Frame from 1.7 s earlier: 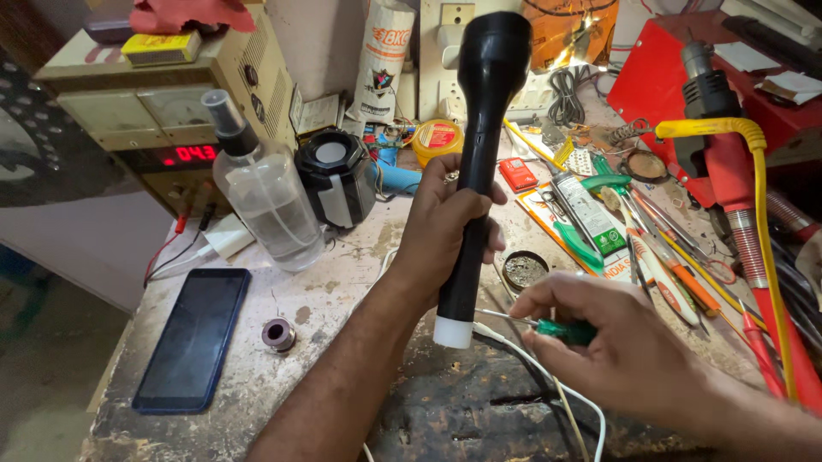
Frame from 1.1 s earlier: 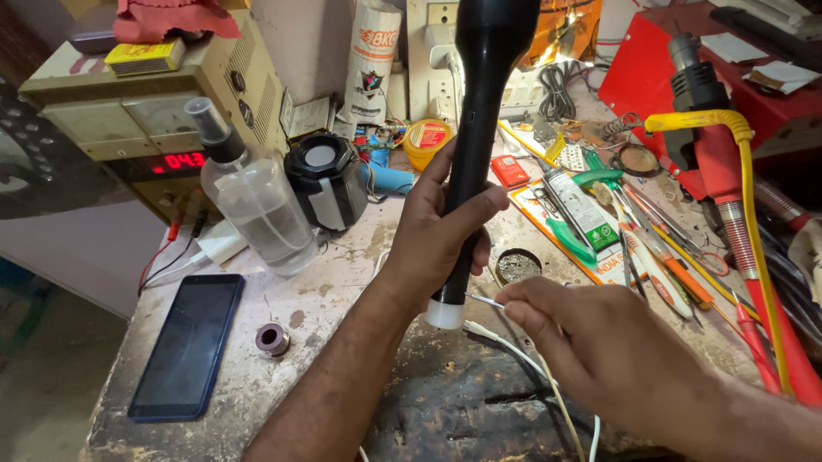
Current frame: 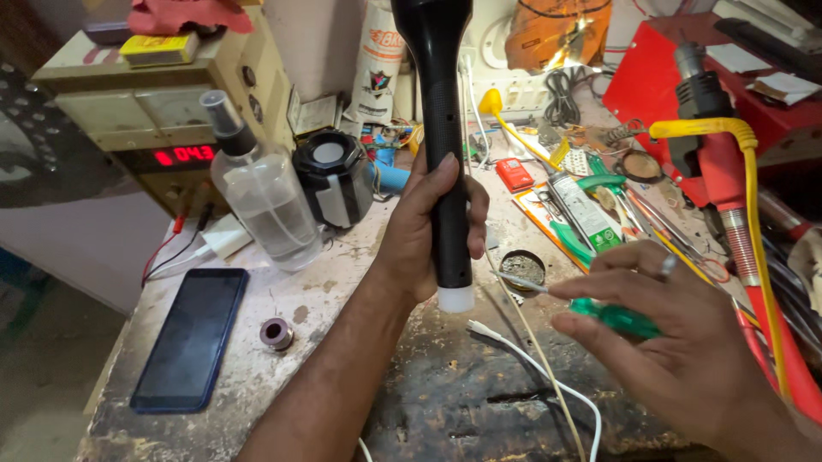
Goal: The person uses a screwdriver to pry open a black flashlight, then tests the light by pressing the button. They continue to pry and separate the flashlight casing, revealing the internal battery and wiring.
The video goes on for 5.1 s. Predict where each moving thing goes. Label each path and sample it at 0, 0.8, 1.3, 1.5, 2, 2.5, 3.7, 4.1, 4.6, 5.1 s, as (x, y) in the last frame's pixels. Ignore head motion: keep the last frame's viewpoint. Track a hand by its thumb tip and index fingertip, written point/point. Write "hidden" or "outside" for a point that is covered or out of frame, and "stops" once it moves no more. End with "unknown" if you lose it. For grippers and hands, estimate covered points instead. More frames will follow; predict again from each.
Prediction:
black flashlight: (444, 148) (452, 148) (458, 149) (467, 144) (486, 138) (510, 133) (418, 134) (411, 130) (439, 137) (465, 148)
green-handled screwdriver: (588, 308) (541, 312) (523, 315) (504, 299) (541, 313) (570, 317) hidden (577, 232) hidden hidden
white charging cable: (546, 373) (546, 373) (546, 373) (546, 373) (546, 373) (546, 373) (546, 373) (546, 373) outside (597, 331)
white and green glue tube: (586, 216) (586, 216) (586, 216) (586, 216) (586, 216) (586, 216) (631, 190) (657, 199) stops
left hand: (449, 158)/(459, 146) (455, 168)/(473, 128) (468, 172)/(476, 145) (484, 174)/(483, 143) (527, 198)/(498, 195) (545, 189)/(510, 179) (463, 145)/(444, 160) (452, 140)/(440, 154) (431, 151)/(471, 160) (485, 191)/(475, 164)
right hand: (571, 329)/(569, 294) (541, 324)/(581, 287) (509, 324)/(536, 309) (538, 339)/(515, 304) (555, 344)/(512, 302) (532, 306)/(514, 297) (617, 204)/(641, 176) (569, 244)/(575, 221) (493, 330)/(497, 315) (539, 158)/(511, 155)

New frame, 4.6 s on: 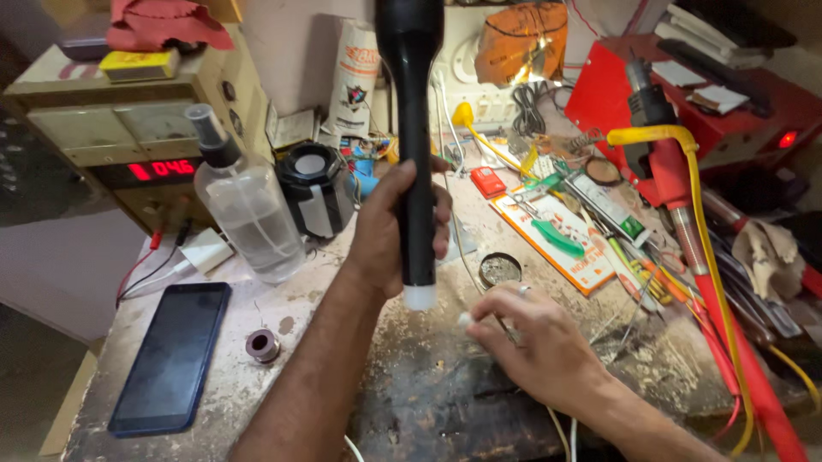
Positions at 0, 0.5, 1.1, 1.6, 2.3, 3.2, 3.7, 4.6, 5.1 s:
black flashlight: (414, 148) (438, 158) (447, 204) (444, 216) (445, 221) (450, 224) (448, 221) (457, 224) (453, 216)
white charging cable: (572, 430) (558, 306) (540, 288) (548, 290) (561, 291) (568, 287) (508, 283) (542, 297) (541, 317)
left hand: (407, 160)/(444, 168) (459, 196)/(448, 172) (431, 188)/(462, 176) (442, 197)/(459, 174) (439, 183)/(457, 176) (444, 182)/(469, 185) (437, 184)/(471, 192) (432, 184)/(467, 183) (429, 182)/(467, 178)
right hand: (473, 326)/(476, 313) (505, 164)/(480, 163) (488, 188)/(483, 177) (481, 207)/(480, 191) (484, 204)/(485, 190) (503, 180)/(480, 189) (481, 208)/(484, 191) (481, 199)/(477, 181) (474, 199)/(475, 181)

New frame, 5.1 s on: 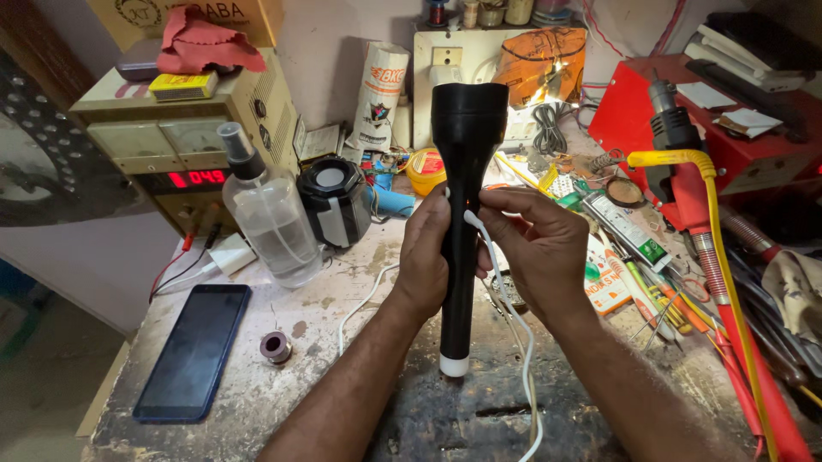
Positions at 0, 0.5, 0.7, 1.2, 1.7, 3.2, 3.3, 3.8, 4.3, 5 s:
black flashlight: (461, 231) (458, 233) (459, 234) (459, 233) (460, 239) (445, 245) (445, 249) (452, 269) stops
white charging cable: (528, 334) (521, 341) (523, 337) (523, 335) (524, 335) (541, 339) (542, 340) (531, 344) (530, 344) (536, 351)
left hand: (439, 199)/(476, 195) (435, 200)/(471, 204) (438, 195)/(472, 205) (440, 197)/(472, 203) (441, 198)/(473, 205) (445, 192)/(464, 209) (451, 196)/(465, 215) (444, 204)/(468, 234) stops
right hand: (483, 216)/(483, 199) (479, 217)/(480, 197) (480, 213)/(480, 194) (480, 216)/(480, 198) (482, 214)/(479, 198) (493, 226)/(481, 213) (484, 236)/(473, 220) (480, 239)/(471, 232) (475, 240)/(470, 229) (472, 241)/(469, 230)

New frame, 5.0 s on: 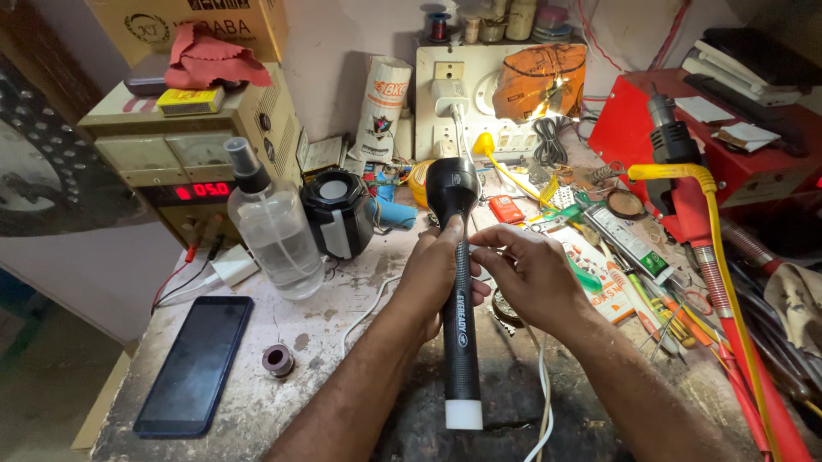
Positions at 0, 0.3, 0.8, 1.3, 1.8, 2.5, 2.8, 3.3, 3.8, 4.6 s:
black flashlight: (459, 282) (455, 281) (471, 261) (482, 256) (482, 257) (477, 249) (503, 245) (491, 240) (446, 252) (449, 250)
white charging cable: (542, 366) (553, 359) (525, 352) (521, 371) stops
left hand: (452, 217)/(469, 243) (446, 208)/(479, 252) (462, 216)/(482, 225) (477, 219)/(492, 215) (478, 218)/(471, 201) (488, 217)/(488, 192) (523, 239)/(517, 184) (514, 236)/(510, 207) (461, 210)/(465, 227) (452, 205)/(468, 224)
right hand: (476, 254)/(473, 242) (484, 255)/(481, 235) (502, 221)/(481, 219) (499, 232)/(486, 210) (511, 221)/(487, 211) (513, 219)/(513, 187) (529, 225)/(548, 171) (528, 231)/(545, 175) (617, 238)/(614, 232) (666, 280)/(664, 270)

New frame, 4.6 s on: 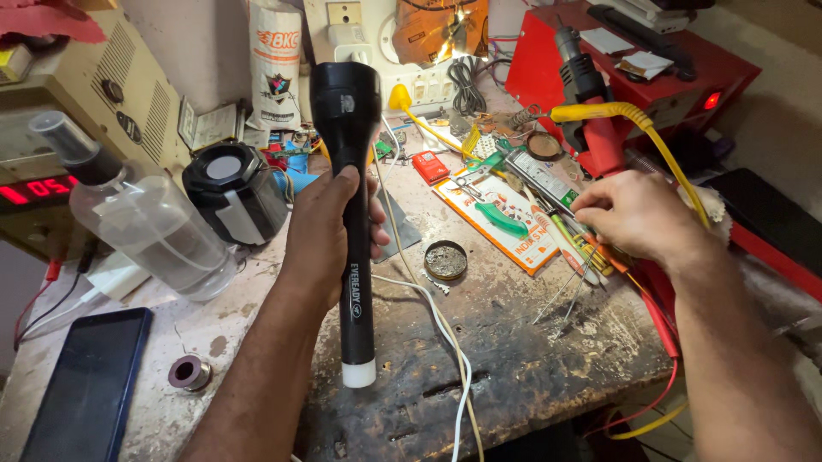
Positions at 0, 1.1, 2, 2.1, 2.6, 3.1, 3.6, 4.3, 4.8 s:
black flashlight: (355, 221) (355, 228) (363, 245) (368, 248) (375, 252) (371, 248) (363, 236) (413, 221) (414, 220)
green-handled screwdriver: hidden (560, 195) (438, 205) (431, 209) (429, 202) (440, 195) (497, 162) (453, 183) (458, 226)
left hand: (348, 170)/(373, 188) (323, 167)/(382, 167) (322, 173)/(380, 186) (327, 172)/(386, 187) (335, 177)/(388, 191) (332, 173)/(379, 186) (320, 166)/(380, 180) (435, 230)/(390, 139) (437, 231)/(389, 128)
right hand: (581, 217)/(579, 207) (564, 203)/(572, 178) (439, 208)/(478, 171) (429, 213)/(472, 173) (444, 195)/(476, 179) (456, 186)/(479, 139) (512, 165)/(539, 110) (427, 184)/(411, 174) (433, 182)/(416, 180)

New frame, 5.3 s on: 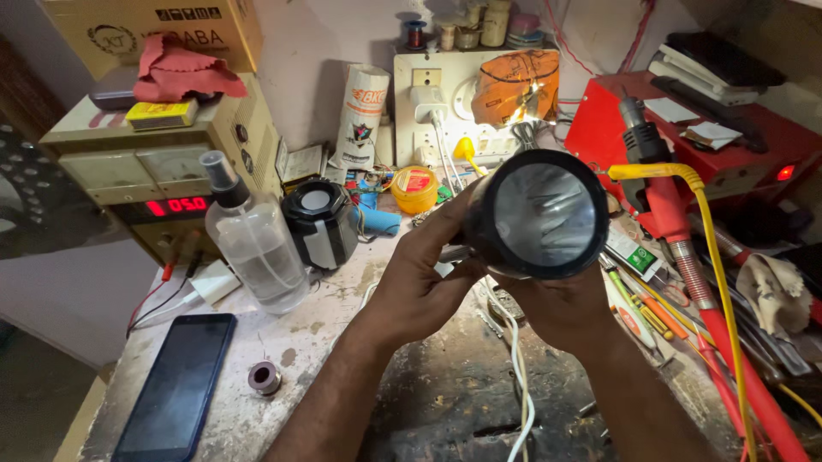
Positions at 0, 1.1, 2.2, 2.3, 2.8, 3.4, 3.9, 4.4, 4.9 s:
black flashlight: (514, 225) (427, 261) (430, 276) (430, 276) (435, 279) (432, 280) (436, 261) (514, 174) (432, 233)
green-handled screwdriver: hidden (533, 219) (507, 238) (508, 239) (509, 229) (503, 224) (542, 227) (538, 244) (489, 275)
left hand: (484, 264)/(483, 183) (397, 202)/(448, 216) (397, 206)/(452, 223) (397, 208)/(451, 225) (403, 208)/(459, 226) (398, 208)/(448, 224) (424, 223)/(443, 215) (347, 194)/(322, 164) (381, 193)/(433, 192)
right hand: (495, 271)/(490, 247) (533, 216)/(573, 178) (525, 236)/(556, 204) (521, 236)/(563, 217) (530, 232)/(551, 199) (547, 222)/(553, 186) (563, 194)/(556, 174) (473, 247)/(499, 191) (461, 291)/(443, 248)

